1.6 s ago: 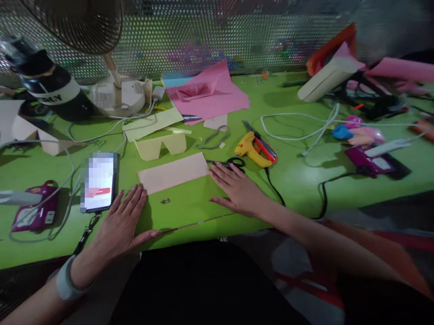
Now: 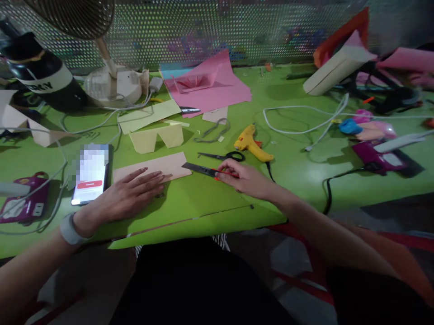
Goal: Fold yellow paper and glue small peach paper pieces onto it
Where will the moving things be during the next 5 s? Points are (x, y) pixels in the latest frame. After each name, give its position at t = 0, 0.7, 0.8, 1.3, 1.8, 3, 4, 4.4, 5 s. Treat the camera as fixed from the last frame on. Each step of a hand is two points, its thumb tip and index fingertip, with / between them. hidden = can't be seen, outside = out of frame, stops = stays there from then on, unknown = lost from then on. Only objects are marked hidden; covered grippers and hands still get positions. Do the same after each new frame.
red and black utility knife: (214, 172) (215, 171) (215, 171) (214, 172) (209, 174) (208, 177) (202, 177) (196, 177) (196, 176)
left hand: (151, 199)/(170, 188) (182, 213)/(181, 175) (184, 212)/(183, 174) (184, 211)/(185, 175) (186, 211)/(188, 175) (187, 215)/(186, 174) (188, 217)/(183, 173) (175, 217)/(170, 176) (176, 218)/(172, 176)
right hand: (218, 175)/(220, 175) (215, 176)/(218, 167) (216, 177)/(218, 167) (219, 177)/(212, 165) (219, 177)/(207, 171) (216, 179)/(203, 174) (211, 180)/(205, 174) (204, 181)/(199, 175) (204, 182)/(199, 176)

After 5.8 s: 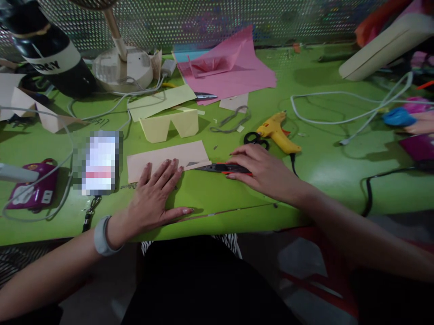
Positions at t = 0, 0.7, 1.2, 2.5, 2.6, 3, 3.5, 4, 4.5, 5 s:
red and black utility knife: (220, 168) (219, 163) (218, 165) (215, 168) (212, 168) (215, 168) (206, 169) (202, 170) (203, 173) (207, 171)
right hand: (228, 174)/(226, 163) (227, 168)/(218, 161) (228, 167)/(218, 162) (221, 172)/(213, 166) (220, 173)/(211, 166) (222, 172)/(213, 165) (215, 175)/(207, 165) (214, 175)/(205, 167) (211, 178)/(203, 169) (217, 176)/(209, 166)

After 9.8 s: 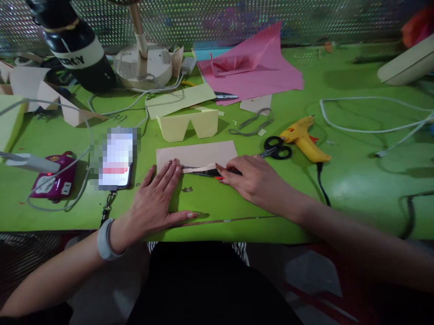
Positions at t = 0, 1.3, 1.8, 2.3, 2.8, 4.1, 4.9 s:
peach paper sheet: (197, 155) (197, 155) (197, 155) (203, 155) stops
red and black utility knife: (216, 173) (206, 177) (206, 177) (212, 177) (208, 176) stops
right hand: (226, 179)/(215, 170) (216, 181)/(209, 175) (215, 182)/(208, 175) (219, 181)/(216, 178) (217, 181)/(212, 177) stops

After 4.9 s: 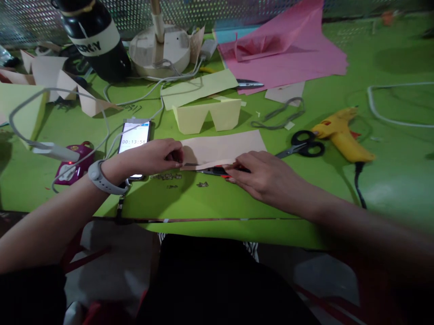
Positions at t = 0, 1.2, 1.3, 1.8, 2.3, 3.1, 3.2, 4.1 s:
peach paper sheet: (223, 150) (223, 150) (223, 149) (222, 149) (228, 148) (233, 144) stops
red and black utility knife: (222, 172) (220, 174) (219, 174) (218, 173) (216, 181) (285, 94) (288, 109) (263, 134)
thin peach paper strip: hidden hidden hidden hidden (212, 167) (254, 121) (257, 120) (245, 145)
left hand: (178, 166)/(181, 165) (176, 166)/(182, 166) (176, 165)/(182, 166) (178, 166)/(182, 165) (176, 166)/(182, 164) (205, 170)/(200, 157) (210, 167)/(206, 146) (248, 162)/(248, 158)
right hand: (233, 177)/(228, 174) (229, 180)/(228, 177) (230, 179)/(228, 177) (227, 178)/(224, 177) (224, 182)/(221, 182) (273, 104)/(269, 98) (277, 114)/(266, 106) (264, 141)/(242, 133)

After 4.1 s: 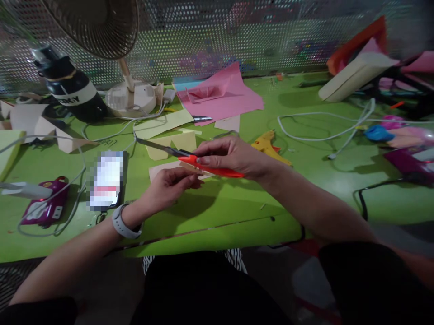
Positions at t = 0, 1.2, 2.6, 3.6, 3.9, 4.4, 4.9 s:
red and black utility knife: (195, 162) (218, 138) stops
black scissors: (241, 164) (241, 164) (241, 164) (238, 166) (237, 167) (236, 170) (205, 176)
thin peach paper strip: (193, 169) (157, 165) (169, 169) (171, 170) (171, 170) (169, 168) (164, 157)
left hand: (200, 180)/(202, 178) (154, 159)/(159, 164) (178, 174)/(180, 161) (175, 171)/(178, 162) (173, 172)/(174, 166) (171, 170)/(174, 169) (166, 163)/(169, 166)
right hand: (197, 166)/(188, 161) (184, 192)/(177, 188) (188, 187)/(186, 187) unknown

